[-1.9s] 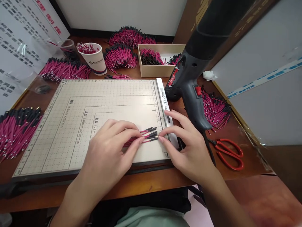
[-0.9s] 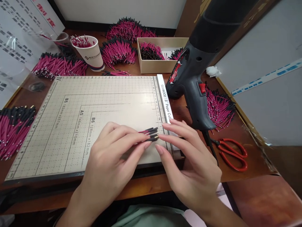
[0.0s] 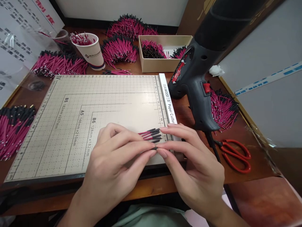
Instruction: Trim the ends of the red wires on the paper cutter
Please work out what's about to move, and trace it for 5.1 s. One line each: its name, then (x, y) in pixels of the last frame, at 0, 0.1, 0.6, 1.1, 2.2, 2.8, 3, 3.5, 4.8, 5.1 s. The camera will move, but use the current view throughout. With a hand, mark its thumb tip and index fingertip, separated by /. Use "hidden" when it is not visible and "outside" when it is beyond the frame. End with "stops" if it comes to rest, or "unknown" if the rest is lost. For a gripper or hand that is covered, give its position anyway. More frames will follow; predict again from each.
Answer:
red wire with black sleeve: (154, 148) (154, 149) (153, 154) (155, 148) (157, 152) (151, 165) (149, 165) (147, 169) (158, 150) (155, 151)
left hand: (149, 145)/(155, 147) (149, 145)/(154, 147) (147, 151)/(156, 155) (147, 144)/(156, 148) (152, 150)/(160, 154) (147, 155)/(154, 171) (145, 154)/(150, 169) (144, 154)/(148, 171) (154, 148)/(155, 151) (148, 143)/(150, 146)
right hand: (161, 147)/(158, 147) (163, 146)/(160, 148) (160, 150)/(159, 152) (163, 145)/(161, 147) (164, 151)/(161, 155) (152, 152)/(152, 156) (149, 148)/(148, 153) (148, 151)/(148, 155) (176, 145)/(168, 133) (164, 152)/(162, 151)

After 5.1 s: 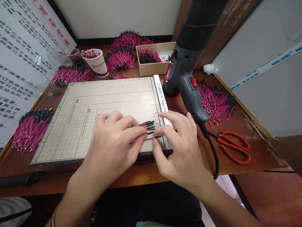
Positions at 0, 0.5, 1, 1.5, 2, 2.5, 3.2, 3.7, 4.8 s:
red wire with black sleeve: hidden hidden (154, 137) (160, 146) (151, 154) (155, 156) (154, 145) (153, 146) (150, 141)
left hand: (142, 131)/(145, 135) (144, 130)/(147, 135) (147, 136)/(153, 139) (152, 145)/(156, 151) (148, 140)/(154, 155) (152, 139)/(159, 153) (155, 142)/(158, 153) (154, 140)/(157, 152) (149, 138)/(153, 144)
right hand: (157, 139)/(156, 138) (158, 135)/(157, 130) (157, 136)/(159, 137) (157, 144)/(158, 147) (162, 129)/(149, 135) (158, 136)/(152, 141) (164, 141)/(153, 142) (161, 142)/(151, 142) (165, 135)/(154, 131)

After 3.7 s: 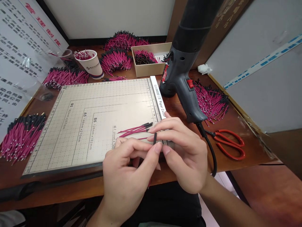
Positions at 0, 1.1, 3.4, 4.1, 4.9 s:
bunch of red wires with black sleeves: (136, 130) (136, 130) (145, 129) (146, 128) (150, 129)
left hand: (154, 143)/(158, 155) (149, 140)/(153, 147) (171, 151)/(157, 125) (159, 147)/(150, 123) (156, 141)/(152, 123)
right hand: (161, 145)/(151, 145) (165, 138)/(155, 134) (194, 132)/(187, 130) (160, 117)/(157, 117) (160, 120)/(156, 122)

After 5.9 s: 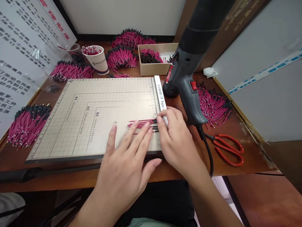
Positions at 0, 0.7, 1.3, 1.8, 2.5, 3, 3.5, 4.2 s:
bunch of red wires with black sleeves: (145, 125) (145, 125) (150, 125) (149, 125) (138, 124) stops
left hand: (159, 156)/(152, 131) (163, 156)/(154, 130) (153, 131)/(152, 120) (158, 142)/(154, 120) (126, 135)/(131, 112) (139, 143)/(139, 121) (141, 145)/(140, 125) (138, 143)/(137, 124)
right hand: (160, 118)/(156, 120) (164, 121)/(157, 118) (160, 121)/(155, 122) (164, 119)/(162, 116) (131, 141)/(138, 114) (116, 154)/(141, 117) (116, 159)/(140, 118) (119, 155)/(141, 118)

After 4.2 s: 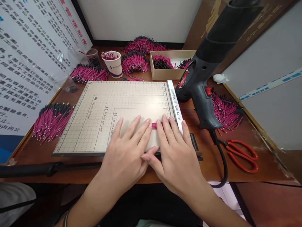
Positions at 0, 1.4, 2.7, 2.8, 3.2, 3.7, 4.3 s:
left hand: (157, 144)/(153, 125) (155, 149)/(156, 127) (154, 148)/(144, 124) (152, 146)/(144, 123) (150, 145)/(144, 127) (148, 148)/(143, 128) (149, 149)/(144, 130)
right hand: (140, 154)/(157, 120) (139, 155)/(156, 121) (140, 152)/(155, 122) (140, 153)/(156, 121) (139, 153)/(156, 121) (138, 156)/(156, 121) (138, 160)/(157, 121)

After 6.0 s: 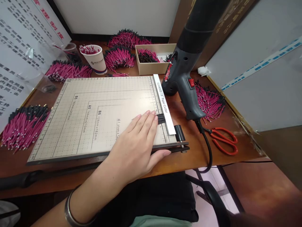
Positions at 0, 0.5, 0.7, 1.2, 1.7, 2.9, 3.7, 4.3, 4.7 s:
left hand: (171, 151)/(158, 118) (168, 148)/(158, 118) (165, 145)/(158, 118) (165, 146)/(158, 118) (169, 145)/(160, 118) (178, 142)/(158, 113) (182, 139)/(164, 111) (153, 117)/(151, 124) (153, 116)/(150, 124)

